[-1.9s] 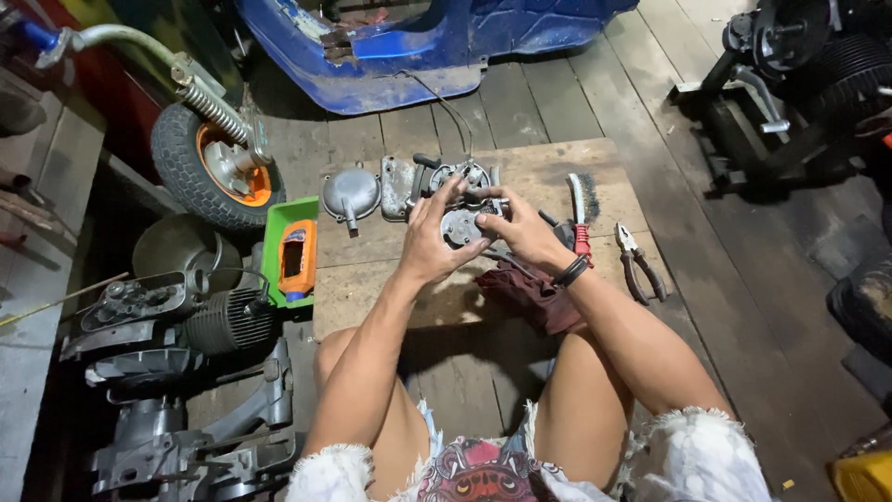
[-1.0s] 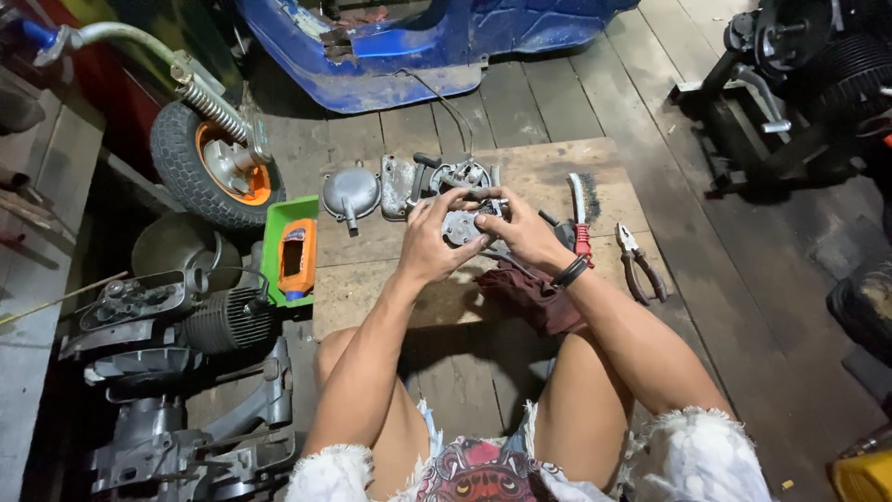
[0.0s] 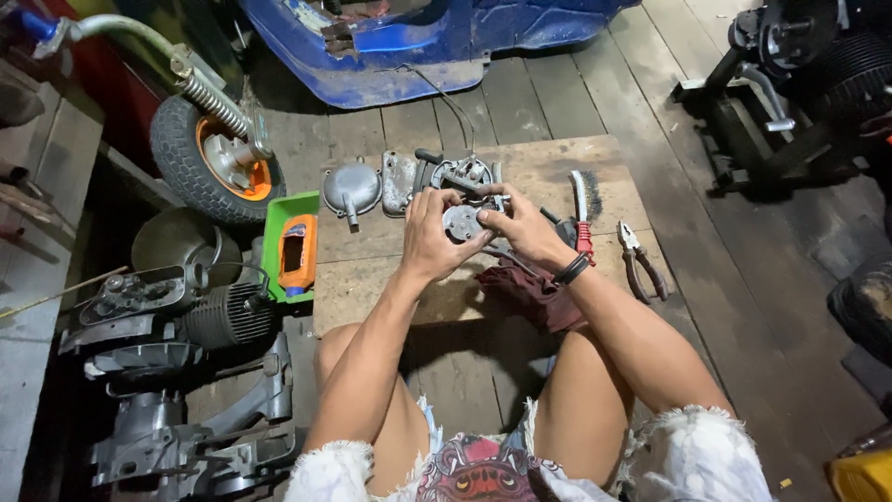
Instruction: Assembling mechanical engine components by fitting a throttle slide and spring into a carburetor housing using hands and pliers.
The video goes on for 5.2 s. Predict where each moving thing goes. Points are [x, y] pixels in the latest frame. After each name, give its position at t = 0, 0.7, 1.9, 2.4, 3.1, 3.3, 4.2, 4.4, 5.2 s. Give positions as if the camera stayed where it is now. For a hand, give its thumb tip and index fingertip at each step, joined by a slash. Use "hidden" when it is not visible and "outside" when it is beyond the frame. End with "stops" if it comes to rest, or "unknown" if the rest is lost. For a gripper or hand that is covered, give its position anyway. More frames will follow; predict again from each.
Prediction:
left hand: [489, 234]/[460, 200] [487, 240]/[464, 191] [488, 244]/[474, 194] [490, 243]/[477, 194] [491, 238]/[461, 191] [489, 243]/[463, 179] [490, 243]/[474, 189] stops

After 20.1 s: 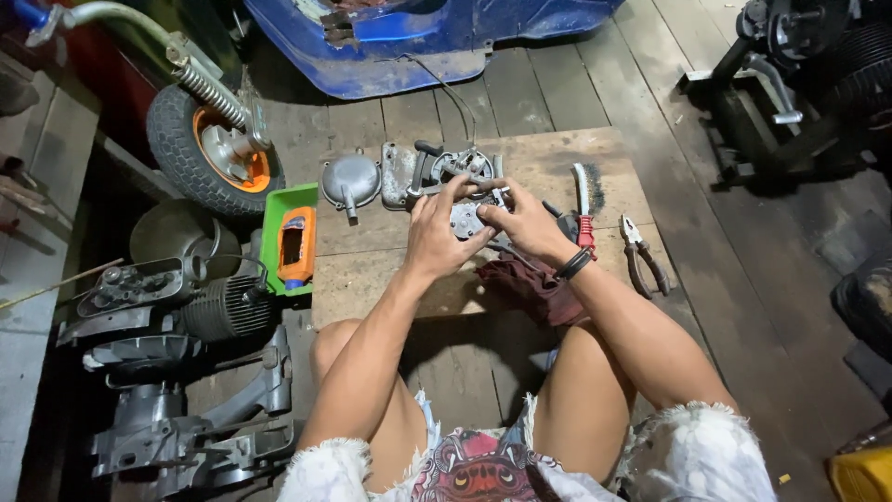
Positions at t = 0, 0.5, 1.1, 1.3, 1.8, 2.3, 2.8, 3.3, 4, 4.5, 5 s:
left hand: [493, 234]/[469, 176] [493, 234]/[469, 174] [493, 236]/[476, 181] [495, 235]/[476, 184] [492, 231]/[469, 186] [492, 229]/[468, 180] [490, 231]/[473, 187] [493, 235]/[483, 193] [491, 235]/[477, 191] [494, 234]/[473, 176] [494, 235]/[471, 185]

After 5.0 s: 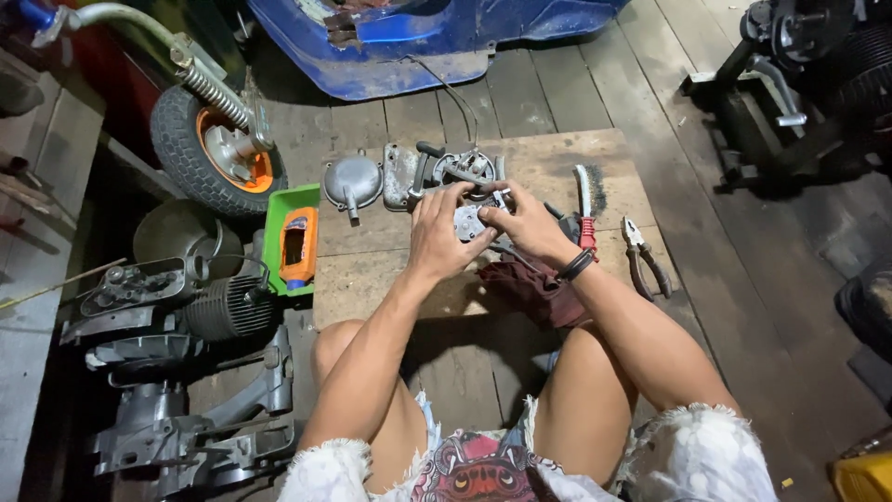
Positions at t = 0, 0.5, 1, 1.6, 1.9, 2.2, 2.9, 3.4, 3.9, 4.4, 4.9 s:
silver carburetor part with round plate: [478, 218] [478, 218] [477, 218] [478, 219] [478, 217] [480, 216] [509, 199] [497, 213] [496, 221] stops
left hand: [495, 236]/[472, 185] [492, 235]/[478, 193] [492, 233]/[474, 192] [492, 239]/[479, 191] [490, 235]/[469, 178] [494, 228]/[466, 184] [529, 205]/[497, 158] [504, 207]/[498, 182] [502, 213]/[490, 189] [503, 215]/[475, 193] [503, 225]/[488, 187]
right hand: [482, 215]/[481, 188] [482, 215]/[482, 190] [481, 213]/[482, 192] [480, 216]/[482, 190] [481, 215]/[483, 189] [482, 215]/[481, 189] [524, 189]/[521, 182] [514, 201]/[514, 199] [513, 211]/[512, 214] [512, 209]/[508, 203] [509, 213]/[507, 203]

